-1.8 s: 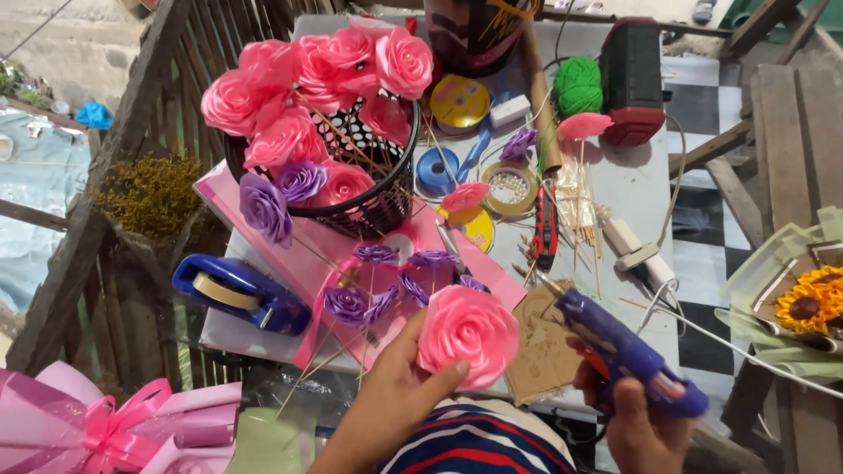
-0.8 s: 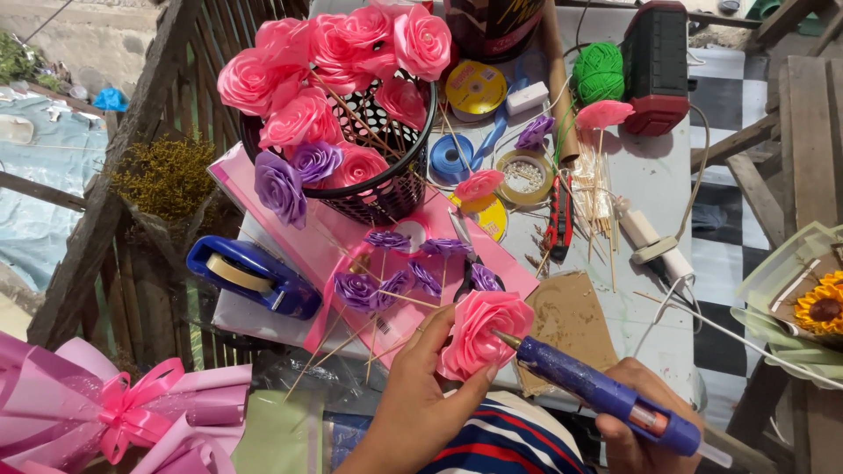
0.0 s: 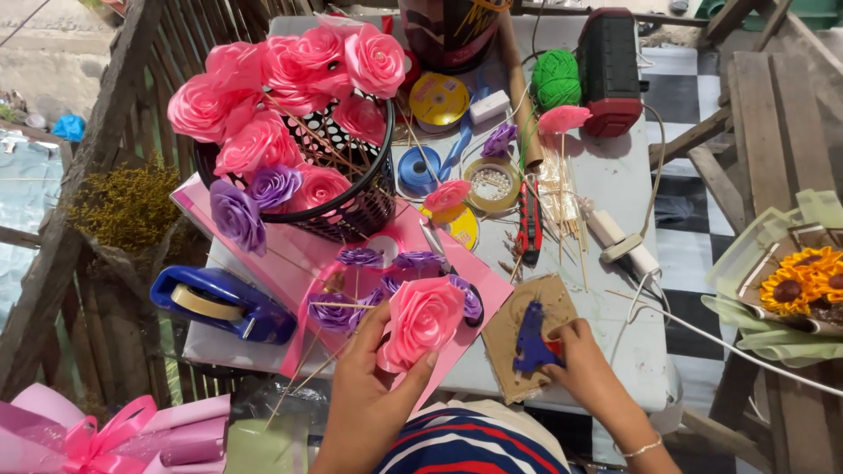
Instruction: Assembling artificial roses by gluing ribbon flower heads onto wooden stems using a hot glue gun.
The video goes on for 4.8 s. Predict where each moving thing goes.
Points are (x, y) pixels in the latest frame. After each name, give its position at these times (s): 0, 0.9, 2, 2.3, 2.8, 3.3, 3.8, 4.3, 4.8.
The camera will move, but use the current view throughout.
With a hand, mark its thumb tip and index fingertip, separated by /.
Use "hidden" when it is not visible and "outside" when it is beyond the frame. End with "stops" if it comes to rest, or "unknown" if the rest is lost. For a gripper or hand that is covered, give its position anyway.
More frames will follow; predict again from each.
pink ribbon rose on a stick: (421, 320) (389, 333) (450, 310) (449, 311) (451, 313) (450, 314) (458, 312) (467, 315) (468, 313)
small white pearl bead: hidden hidden hidden (525, 261) (513, 269) (511, 274) (514, 292) (482, 320) hidden
left hand: (431, 354)/(407, 299) (404, 364)/(379, 317) (460, 342)/(444, 295) (462, 341)/(447, 295) (463, 345)/(447, 297) (459, 346)/(446, 299) (465, 346)/(455, 296) (478, 346)/(465, 295) (474, 346)/(463, 289)
right hand: (544, 363)/(550, 335) (488, 186)/(486, 187) (522, 259)/(520, 252) (532, 262)/(521, 255) (521, 268)/(510, 261) (515, 279)/(509, 267) (516, 299)/(513, 284) (487, 324)/(491, 310) (484, 320)/(485, 304)

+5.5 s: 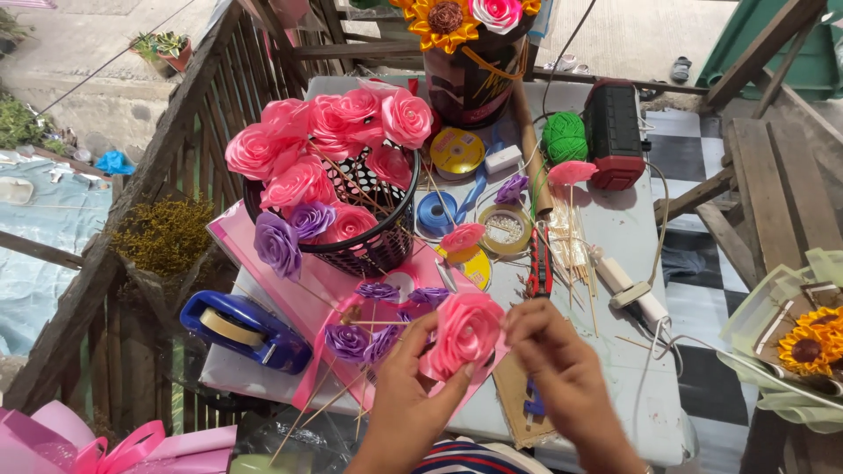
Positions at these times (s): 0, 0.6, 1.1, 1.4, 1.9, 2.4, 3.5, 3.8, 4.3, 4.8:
blue hot glue gun: (533, 399) (533, 399) (533, 399) (533, 399) (533, 399) (533, 399) (533, 399) (533, 399) (533, 399) (546, 385)
pink ribbon rose on a stick: (464, 333) (372, 368) (485, 257) (566, 230) (535, 282) hidden (509, 262) stops
pink ribbon rose on a stick: (287, 154) (287, 154) (287, 154) (287, 154) (287, 154) (287, 154) (287, 154) (287, 154) (301, 94) (240, 332)
small white pearl bead: hidden (373, 365) (490, 253) hidden hidden hidden hidden hidden hidden hidden
left hand: (473, 365)/(461, 314) (365, 413)/(355, 315) (481, 294)/(474, 239) (540, 239)/(553, 203) (555, 233)/(533, 261) (580, 273)/(579, 254) (43, 270)/(67, 296) (225, 180)/(205, 153) (294, 112)/(291, 101) (239, 364)/(240, 309)
right hand: (517, 341)/(512, 341) (633, 312)/(641, 336) (730, 376)/(723, 400) (738, 395)/(737, 417) (736, 416)/(750, 437) (692, 388)/(658, 375) (746, 439)/(784, 424) (695, 420)/(710, 384) (627, 437)/(620, 393) (560, 428)/(565, 377)

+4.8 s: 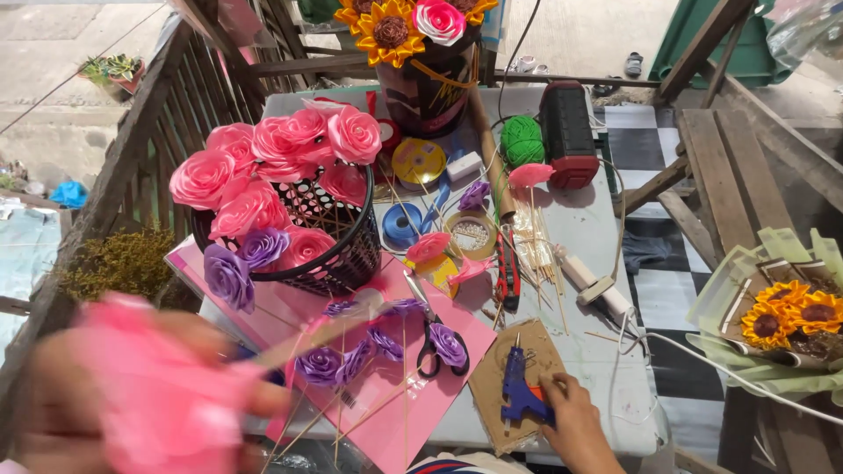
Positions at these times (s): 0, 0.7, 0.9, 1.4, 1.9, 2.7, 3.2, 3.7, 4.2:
blue hot glue gun: (520, 391) (623, 429) (575, 456) (546, 443) (569, 436) (514, 406) stops
pink ribbon rose on a stick: (165, 388) (462, 339) (473, 342) (474, 346) (469, 349) (331, 418) (335, 420) (419, 374) (453, 367)
left hand: (167, 422)/(172, 359) (443, 345)/(455, 328) (454, 349)/(471, 321) (456, 355)/(471, 319) (448, 359)/(467, 330) (294, 434)/(306, 404) (301, 436)/(305, 413) (387, 385)/(404, 351) (429, 376)/(446, 340)
right hand: (543, 428)/(545, 377) (603, 428)/(589, 392) outside/(569, 438) (550, 472)/(558, 444) (561, 473)/(576, 422) (509, 256)/(504, 256) (476, 232)/(479, 237) (521, 302)/(509, 301) (491, 381)/(490, 363)

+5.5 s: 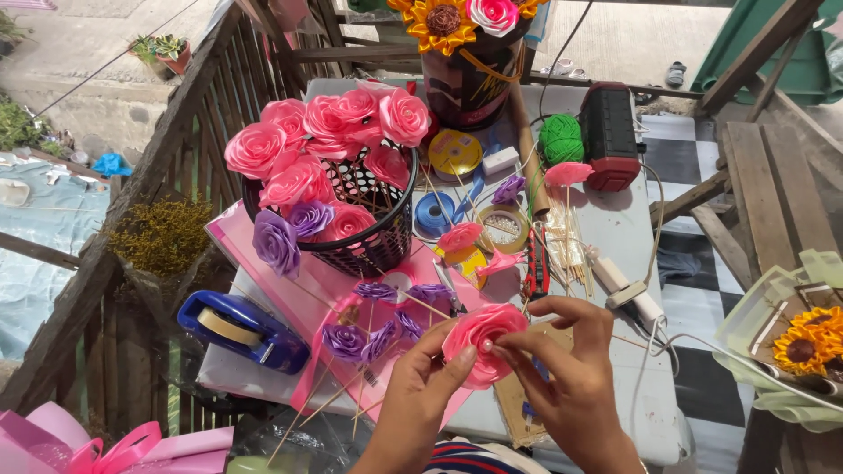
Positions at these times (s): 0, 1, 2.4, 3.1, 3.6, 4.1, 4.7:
blue hot glue gun: (535, 388) (535, 388) (535, 388) (535, 388) (535, 388) (563, 404) (584, 378)
pink ribbon rose on a stick: (485, 344) (474, 322) (421, 273) stops
pink ribbon rose on a stick: (335, 147) (335, 147) (345, 146) (300, 87) (404, 255) (518, 369) (488, 341)
small white pearl bead: (487, 345) (474, 322) hidden hidden hidden hidden hidden
left hand: (473, 350)/(486, 322) (444, 320)/(457, 309) (337, 162)/(337, 155) (306, 123)/(294, 104) (417, 271)/(337, 209) (509, 385)/(516, 351) (465, 346)/(487, 326)
right hand: (512, 350)/(508, 342) (615, 331)/(554, 353) (578, 444)/(579, 404) (585, 440)/(591, 401) (595, 439)/(592, 395) (587, 424)/(583, 402) (578, 407)/(582, 378)

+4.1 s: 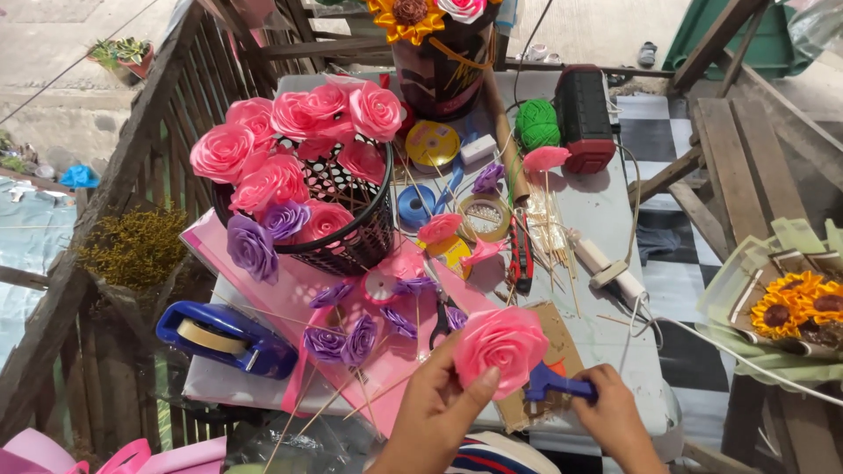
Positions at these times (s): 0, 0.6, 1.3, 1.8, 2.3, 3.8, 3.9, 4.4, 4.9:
blue hot glue gun: (551, 383) (566, 357) (582, 370) (579, 368) (543, 364) (527, 364) stops
pink ribbon rose on a stick: (501, 352) (470, 327) (480, 322) (483, 319) (439, 306) (420, 324) (421, 323) (463, 322) (477, 329)
small white pearl bead: hidden hidden hidden hidden hidden hidden (483, 210) (524, 296) (485, 334)
left hand: (495, 369)/(501, 335) (451, 334)/(472, 313) (464, 332)/(485, 312) (468, 331)/(486, 310) (421, 321)/(436, 297) (402, 338)/(412, 309) (404, 337)/(416, 309) (443, 335)/(457, 304) (459, 341)/(479, 314)
right hand: (579, 401)/(573, 380) (569, 386)/(571, 358) (563, 422)/(574, 409) (568, 405)/(572, 401) (552, 409)/(552, 374) (483, 204)/(480, 201) (490, 213)/(485, 205) (526, 303)/(520, 293) (490, 348)/(493, 325)

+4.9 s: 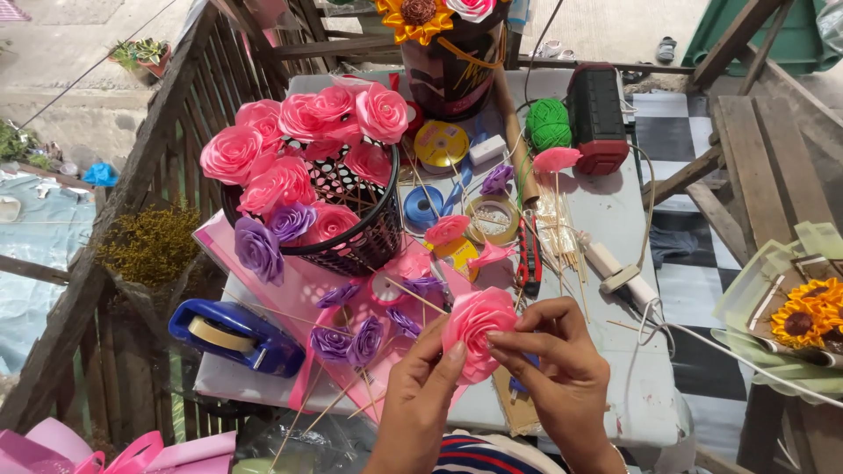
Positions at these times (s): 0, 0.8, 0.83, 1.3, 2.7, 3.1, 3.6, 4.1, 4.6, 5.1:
blue hot glue gun: (520, 379) (520, 379) (520, 379) (520, 379) (537, 372) (558, 355) (681, 394) (641, 393) (620, 375) (637, 360)
pink ribbon rose on a stick: (479, 334) (464, 326) (460, 324) (458, 367) (410, 294) stops
pink ribbon rose on a stick: (344, 130) (344, 130) (344, 130) (344, 130) (345, 134) (261, 129) (493, 266) (513, 291) (509, 286) (520, 287)
small white pearl bead: (489, 338) (470, 326) (465, 325) hidden hidden hidden hidden hidden hidden hidden
left hand: (461, 346)/(483, 319) (447, 333)/(466, 310) (448, 334)/(462, 306) (457, 337)/(469, 357) (341, 146)/(322, 130) (279, 161)/(273, 152) (481, 305)/(484, 240) (485, 311)/(499, 255) (486, 309)/(499, 251) (502, 318)/(508, 256)
right hand: (494, 353)/(497, 330) (553, 326)/(546, 308) (563, 324)/(553, 308) (590, 367)/(584, 365) (556, 407)/(554, 371) (564, 391)/(564, 354) (664, 426)/(620, 382) (617, 427)/(600, 410) (593, 399)/(586, 386) (636, 377)/(595, 383)

